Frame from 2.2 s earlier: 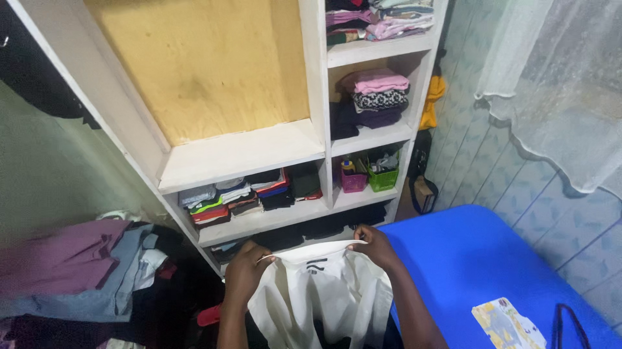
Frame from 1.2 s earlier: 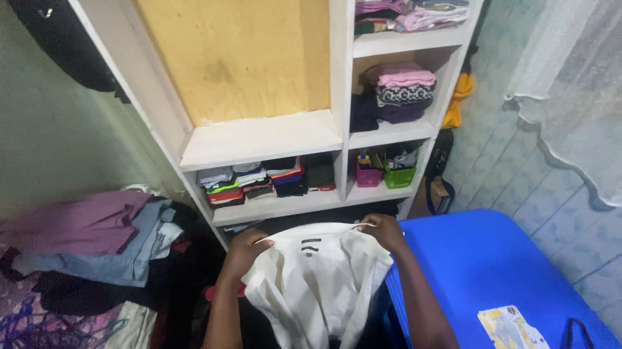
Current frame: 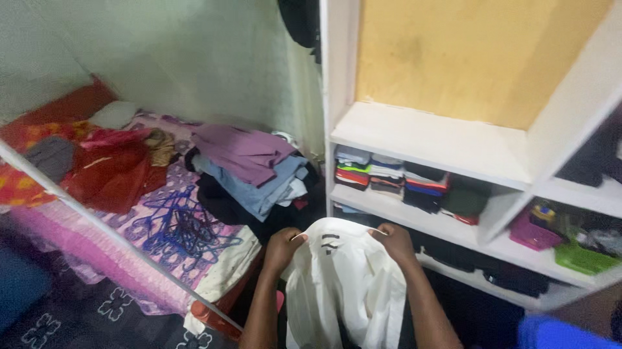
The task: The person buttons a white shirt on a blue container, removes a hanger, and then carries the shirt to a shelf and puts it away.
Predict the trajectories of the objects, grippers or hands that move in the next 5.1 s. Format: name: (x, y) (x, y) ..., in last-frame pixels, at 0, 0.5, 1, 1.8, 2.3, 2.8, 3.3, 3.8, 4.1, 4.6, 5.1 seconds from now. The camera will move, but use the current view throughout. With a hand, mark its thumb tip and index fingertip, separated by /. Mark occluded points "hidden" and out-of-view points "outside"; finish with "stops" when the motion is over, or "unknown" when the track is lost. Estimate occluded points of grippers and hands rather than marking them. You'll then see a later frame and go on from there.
white shirt: (342, 281) (309, 236) (317, 208) (308, 197) (304, 206) (303, 211) (294, 215) (289, 208) (294, 206) (301, 209) (285, 201)
left hand: (306, 238)/(302, 237) (285, 206)/(285, 210) (263, 183)/(264, 186) (265, 184)/(260, 184) (257, 200)/(254, 200) (265, 199)/(264, 207) (287, 186)/(284, 192) (277, 179)/(269, 169) (273, 192)/(259, 174) (295, 196)/(291, 183) (291, 175)/(281, 164)
right hand: (369, 232)/(379, 238) (327, 199)/(333, 207) (339, 184)/(340, 177) (342, 155)/(342, 151) (345, 158)/(349, 157) (314, 182)/(318, 180) (291, 197)/(293, 196) (299, 188)/(298, 177) (296, 182)/(296, 173) (307, 165)/(313, 159) (285, 166)/(288, 159)

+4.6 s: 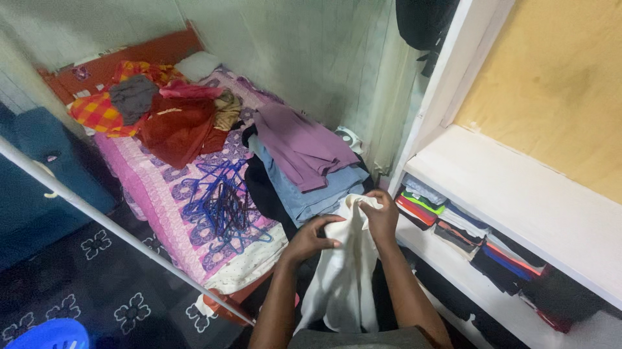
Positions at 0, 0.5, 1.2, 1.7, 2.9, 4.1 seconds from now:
white shirt: (342, 267) (325, 252) (327, 211) (314, 190) (276, 150) (328, 189)
left hand: (337, 244)/(336, 223) (338, 216)/(329, 196) (345, 202)/(328, 175) (322, 143)/(311, 142) (275, 143)/(258, 131) (349, 234)/(355, 213)
right hand: (360, 203)/(370, 196) (333, 201)/(339, 190) (326, 172)/(333, 155) (309, 181)/(320, 157) (276, 175)/(293, 160) (358, 274)/(360, 280)

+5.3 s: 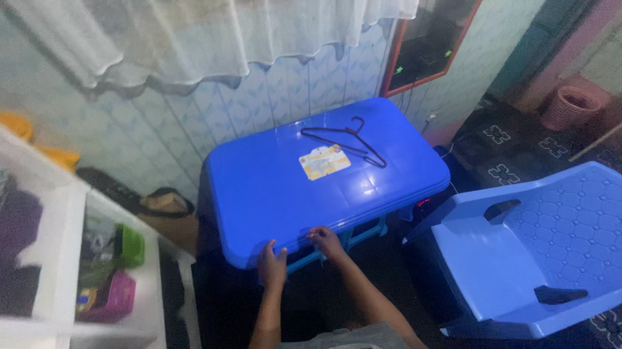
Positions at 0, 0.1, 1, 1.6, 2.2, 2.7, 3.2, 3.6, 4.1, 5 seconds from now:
dark brown plastic hanger: (345, 142) (345, 142) (340, 132) (313, 113) (262, 148) (233, 176) (226, 193) (233, 185) (252, 173) (255, 183)
left hand: (285, 248)/(272, 240) (286, 234)/(274, 224) (314, 159)/(306, 153) (310, 151)/(302, 149) (236, 162)/(233, 160) (212, 191)/(212, 190) (191, 217)/(188, 213) (185, 229)/(158, 235) (203, 207)/(184, 211) (229, 205)/(216, 209)
right hand: (308, 230)/(306, 227) (311, 220)/(310, 216) (341, 148)/(344, 140) (329, 135)/(330, 133) (281, 165)/(281, 160) (263, 190)/(262, 174) (241, 163)/(240, 165) (242, 160)/(241, 160) (265, 147)/(264, 148) (252, 163)/(255, 164)

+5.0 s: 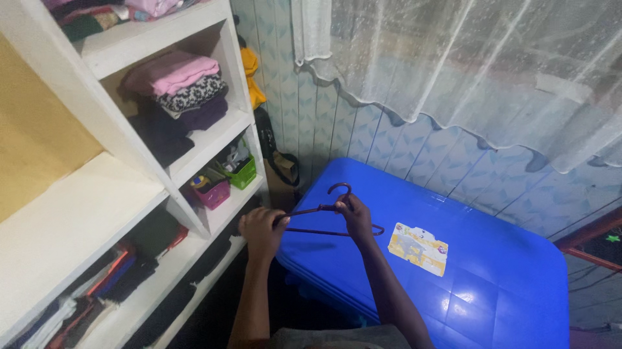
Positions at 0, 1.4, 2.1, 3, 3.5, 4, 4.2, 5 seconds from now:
dark brown plastic hanger: (319, 220) (311, 240) (319, 236) (317, 237) (319, 238) (320, 240) (321, 241) (322, 230)
left hand: (288, 217)/(279, 212) (292, 230)/(286, 231) (302, 226)/(297, 228) (300, 227)/(295, 230) (300, 227)/(295, 231) (302, 228)/(295, 231) (302, 230)/(296, 232) (310, 217)/(303, 218)
right hand: (336, 203)/(339, 206) (323, 219)/(325, 220) (333, 217)/(335, 218) (330, 218)/(332, 220) (331, 219)/(333, 221) (333, 220)/(334, 222) (333, 221)/(334, 223) (343, 199)/(347, 187)

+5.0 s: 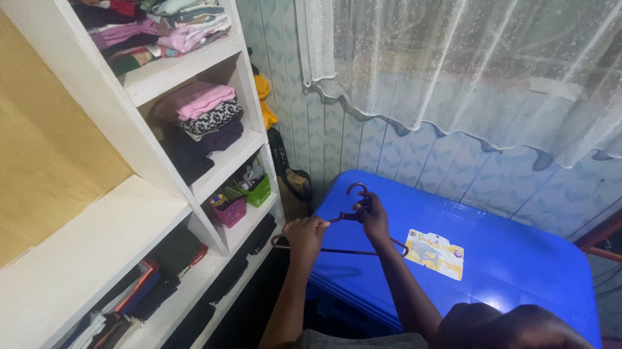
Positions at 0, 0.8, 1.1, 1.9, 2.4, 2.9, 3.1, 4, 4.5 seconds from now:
dark brown plastic hanger: (340, 236) (338, 240) (338, 241) (335, 242) (335, 247) (336, 249) stops
left hand: (328, 223)/(322, 225) (324, 230)/(318, 233) (321, 232)/(317, 234) (319, 234)/(313, 236) (319, 237)/(313, 241) (320, 241)/(313, 243) (319, 244)/(313, 246) stops
right hand: (358, 205)/(361, 194) (350, 212)/(353, 201) (347, 214)/(349, 202) (345, 216)/(347, 208) (346, 219)/(346, 211) (347, 223)/(347, 215) (346, 225)/(347, 217) stops

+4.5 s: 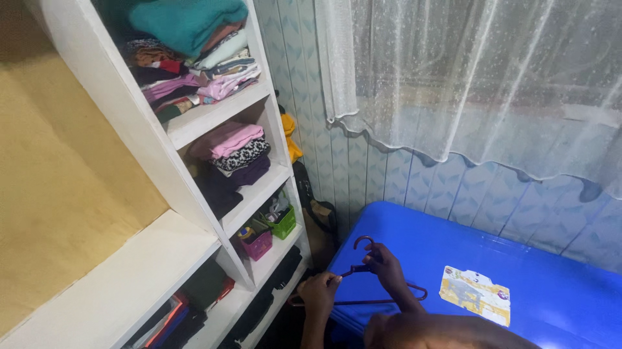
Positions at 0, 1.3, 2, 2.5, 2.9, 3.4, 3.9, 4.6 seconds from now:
dark brown plastic hanger: (358, 286) (355, 284) (341, 279) (346, 283) (308, 305) outside outside outside
left hand: (340, 279)/(335, 278) (342, 277)/(334, 280) (327, 272)/(316, 260) (302, 270)/(290, 258) (275, 290)/(269, 280) outside outside outside
right hand: (367, 259)/(367, 250) (368, 257)/(369, 248) (372, 264)/(372, 262) (386, 271)/(384, 271) (338, 296)/(335, 289) outside outside outside

